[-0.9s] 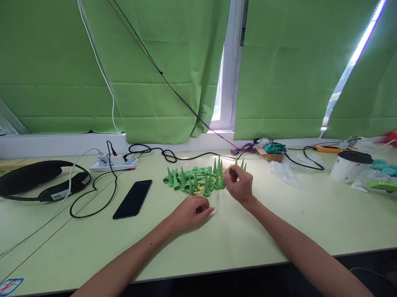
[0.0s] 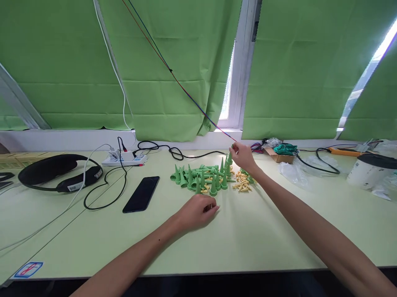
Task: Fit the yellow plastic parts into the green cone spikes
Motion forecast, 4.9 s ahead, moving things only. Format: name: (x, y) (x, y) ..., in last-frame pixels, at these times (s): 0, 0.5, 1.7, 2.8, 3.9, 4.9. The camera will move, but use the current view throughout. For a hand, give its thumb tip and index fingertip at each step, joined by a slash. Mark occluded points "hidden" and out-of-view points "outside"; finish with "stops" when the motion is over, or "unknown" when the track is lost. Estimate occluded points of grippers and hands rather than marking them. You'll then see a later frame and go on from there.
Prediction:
right hand: (230, 148)/(232, 152) (228, 151)/(230, 155) (241, 178)/(233, 174) (239, 180)/(235, 180) (230, 183)/(231, 182) (235, 181)/(232, 180)

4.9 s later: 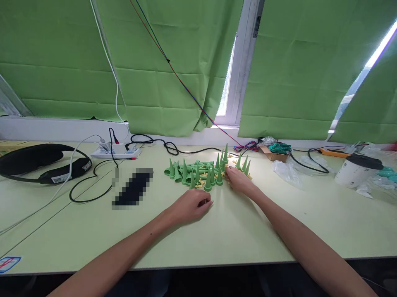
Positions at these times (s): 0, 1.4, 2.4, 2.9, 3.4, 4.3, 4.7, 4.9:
green cone spike: hidden (218, 151) (208, 193) (206, 191) stops
left hand: (211, 203)/(205, 210) (211, 201)/(207, 209) (212, 199)/(207, 196) (209, 198)/(207, 199) (207, 198)/(207, 198) (211, 196)/(203, 202) stops
right hand: (230, 178)/(226, 177) (232, 159)/(231, 162) (215, 186)/(211, 187) (230, 159)/(227, 160) (229, 174)/(229, 176) (228, 179)/(230, 180) (229, 177)/(230, 180) (229, 175)/(230, 180)

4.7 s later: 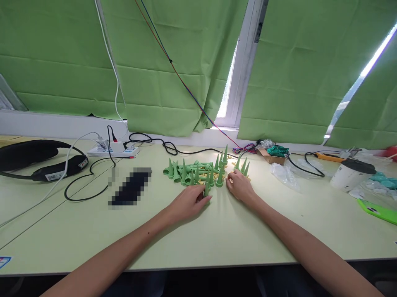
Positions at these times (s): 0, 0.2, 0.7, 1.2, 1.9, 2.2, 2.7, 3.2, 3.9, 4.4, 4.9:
small yellow plastic part: hidden hidden (234, 164) (212, 183) (212, 187) stops
left hand: (211, 196)/(201, 202) (210, 196)/(200, 202) (210, 192)/(199, 199) (203, 180)/(196, 189) (209, 193)/(202, 198) (209, 193)/(205, 196) (210, 192)/(202, 197) (208, 192)/(201, 197) (210, 192)/(205, 196) (211, 191)/(204, 198) (210, 191)/(198, 198)
right hand: (228, 179)/(229, 182) (228, 177)/(229, 181) (234, 167)/(232, 168) (217, 186)/(215, 189) (215, 186)/(221, 194) (213, 187)/(220, 196) (212, 191)/(208, 189) (210, 192)/(208, 194) (213, 187)/(211, 195) (214, 185)/(214, 194) (212, 189)/(213, 194)

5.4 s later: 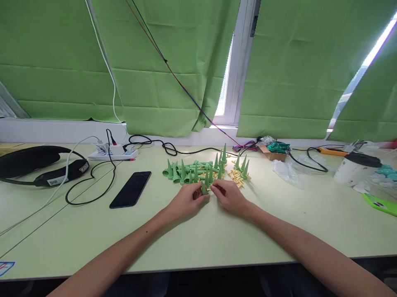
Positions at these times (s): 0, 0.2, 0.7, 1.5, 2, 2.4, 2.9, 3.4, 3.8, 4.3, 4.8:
left hand: (209, 195)/(200, 200) (209, 195)/(206, 195) (209, 193)/(206, 193) (208, 195)/(202, 200) (209, 193)/(202, 198) (210, 193)/(201, 199) (210, 191)/(204, 196) (210, 193)/(202, 199) (210, 194)/(206, 196) (210, 195)/(209, 190) (207, 181)/(203, 195)

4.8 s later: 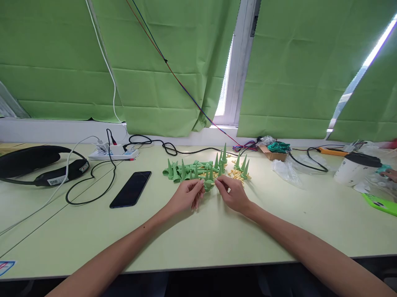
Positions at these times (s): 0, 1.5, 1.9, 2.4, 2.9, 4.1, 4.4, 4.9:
left hand: (207, 181)/(203, 195) (211, 193)/(207, 186) (211, 193)/(206, 197) (211, 191)/(206, 198) (208, 182)/(206, 193) (210, 192)/(208, 184) (208, 183)/(204, 194) (209, 184)/(205, 199)

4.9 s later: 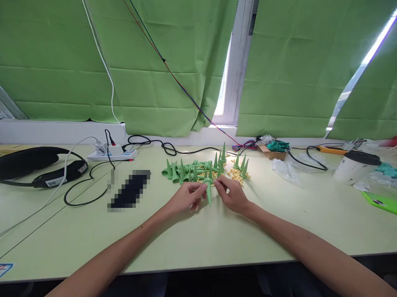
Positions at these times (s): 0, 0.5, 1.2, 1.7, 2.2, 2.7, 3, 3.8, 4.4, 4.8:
left hand: (209, 184)/(205, 199) (210, 192)/(204, 192) (211, 194)/(207, 187) (211, 193)/(205, 198) (208, 183)/(210, 198) (207, 184)/(208, 200) (208, 185)/(204, 196) (211, 190)/(206, 191) stops

